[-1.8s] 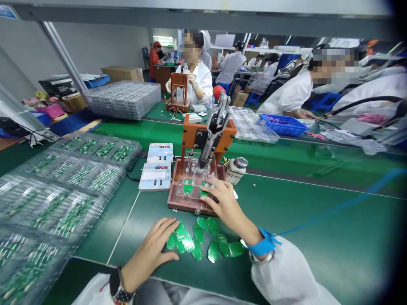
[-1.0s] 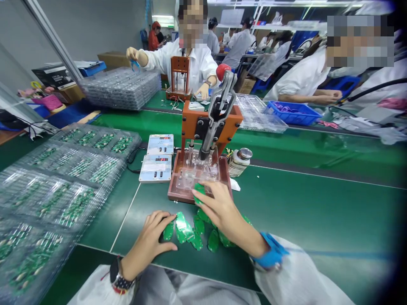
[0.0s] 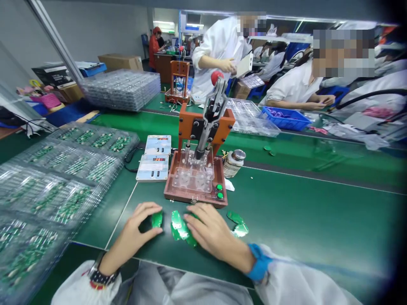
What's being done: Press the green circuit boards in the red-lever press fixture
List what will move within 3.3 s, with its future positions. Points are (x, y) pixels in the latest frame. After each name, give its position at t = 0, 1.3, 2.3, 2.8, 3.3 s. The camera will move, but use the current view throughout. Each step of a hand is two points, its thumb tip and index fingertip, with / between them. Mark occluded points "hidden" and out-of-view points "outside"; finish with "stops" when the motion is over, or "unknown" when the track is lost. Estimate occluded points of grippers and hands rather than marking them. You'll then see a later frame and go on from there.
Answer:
red-handled press lever: (218, 78) (218, 78) (218, 78) (209, 136) (205, 153)
green circuit board: (156, 219) (185, 179) stops
green circuit board: (191, 222) (203, 182) (200, 180) stops
left hand: (160, 223)/(163, 210) (186, 184)/(191, 171) (172, 174)/(172, 161) (164, 167)/(162, 149) (164, 169)/(168, 153)
right hand: (195, 220)/(189, 214) (202, 184)/(201, 173) (250, 118)/(254, 106) (213, 122)/(192, 112) (201, 167)/(191, 172)

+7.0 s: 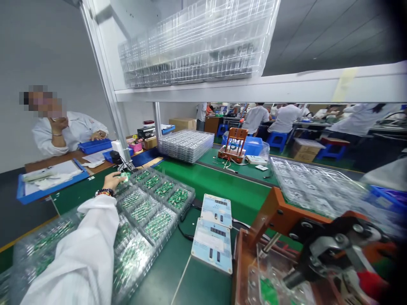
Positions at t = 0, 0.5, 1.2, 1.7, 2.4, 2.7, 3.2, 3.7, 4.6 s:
red-handled press lever: hidden outside outside (341, 178) stops
green circuit board: (269, 292) (269, 292) (269, 292) (269, 292) (273, 294) (271, 293) outside outside hidden
green circuit board: outside outside outside outside (283, 301) (279, 295) outside outside hidden
bunch of green circuit boards: (124, 178) outside outside outside outside outside outside outside hidden
left hand: (130, 172)/(129, 171) outside outside outside outside outside outside outside outside

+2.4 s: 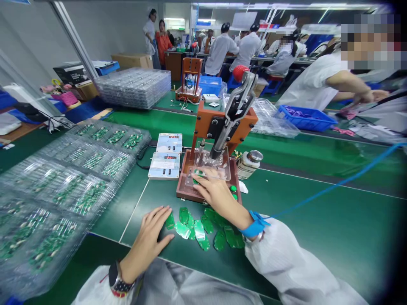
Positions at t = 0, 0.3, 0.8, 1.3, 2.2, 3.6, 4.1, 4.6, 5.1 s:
red-handled press lever: (240, 74) (240, 74) (240, 74) (240, 74) (240, 74) (240, 74) (240, 74) (240, 74) (265, 23)
green circuit board: (198, 176) (197, 176) (204, 204) (249, 190) (338, 162) stops
green circuit board: (204, 178) (202, 176) (206, 203) (250, 191) (343, 167) stops
green circuit board: (170, 221) (169, 219) (178, 216) (174, 215) (166, 212) (196, 180) (198, 180) (200, 177) (201, 177)
green circuit board: (184, 215) (184, 215) (184, 215) (184, 215) (187, 218) (212, 182) stops
left hand: (168, 229)/(172, 210) (171, 225)/(175, 208) (181, 223)/(186, 205) (173, 221)/(179, 207) (166, 209)/(169, 201) (195, 184)/(202, 178) (196, 185)/(203, 177) (197, 181)/(203, 169) (184, 166)/(186, 159)
right hand: (197, 185)/(191, 177) (197, 182)/(189, 175) (207, 212)/(193, 204) unknown

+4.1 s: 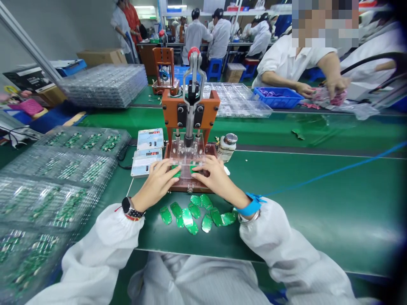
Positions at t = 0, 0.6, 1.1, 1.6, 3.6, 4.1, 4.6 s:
red-handled press lever: (194, 55) (194, 55) (196, 1) (190, 143) hidden hidden (189, 133)
left hand: (176, 176)/(183, 167) (179, 172)/(183, 160) (163, 160)/(165, 153) (156, 169)/(156, 144) unknown
right hand: (192, 174)/(191, 172) (211, 156)/(206, 153) (184, 11)/outside (192, 151)/(171, 143) unknown

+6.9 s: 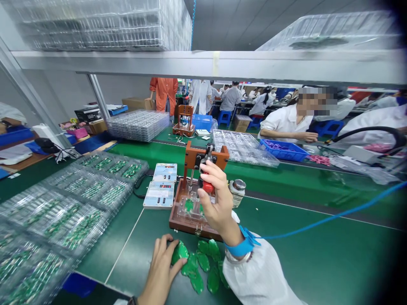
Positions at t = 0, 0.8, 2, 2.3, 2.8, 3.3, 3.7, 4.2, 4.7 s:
red-handled press lever: (208, 186) (219, 127) (213, 126) stops
green circuit board: (189, 205) (189, 205) (188, 203) (189, 205) (250, 188) (266, 163) (269, 181) stops
green circuit board: (202, 208) (202, 208) (192, 203) (194, 204) (254, 189) (269, 165) (271, 183) stops
green circuit board: (175, 255) (170, 253) (163, 255) (163, 247) (181, 209) (190, 207) stops
green circuit board: (182, 252) (178, 249) (173, 254) (172, 245) (185, 209) (196, 209) (197, 210) (204, 210) (204, 210)
left hand: (179, 257)/(181, 243) (178, 257)/(182, 238) (170, 262)/(175, 239) (169, 252)/(171, 233) (181, 214)/(185, 204) (196, 211)/(199, 201) (190, 210)/(192, 199) (189, 209)/(194, 201) (190, 210)/(195, 205)
right hand: (200, 190)/(200, 178) (222, 107)/(219, 105) (191, 212)/(185, 207) (187, 211)/(183, 204) (239, 207)/(234, 200) (262, 165)/(258, 161) (198, 214)/(194, 203) (202, 215)/(200, 208) (203, 215)/(200, 210)

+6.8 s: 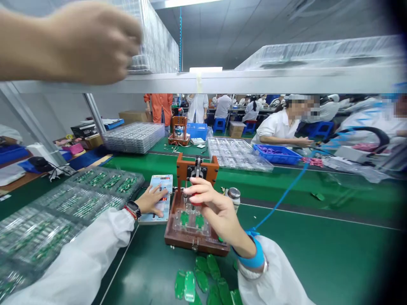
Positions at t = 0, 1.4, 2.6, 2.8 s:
left hand: (164, 217)/(170, 190) (144, 185)/(144, 176) (134, 180)/(133, 175) (135, 185)/(133, 171)

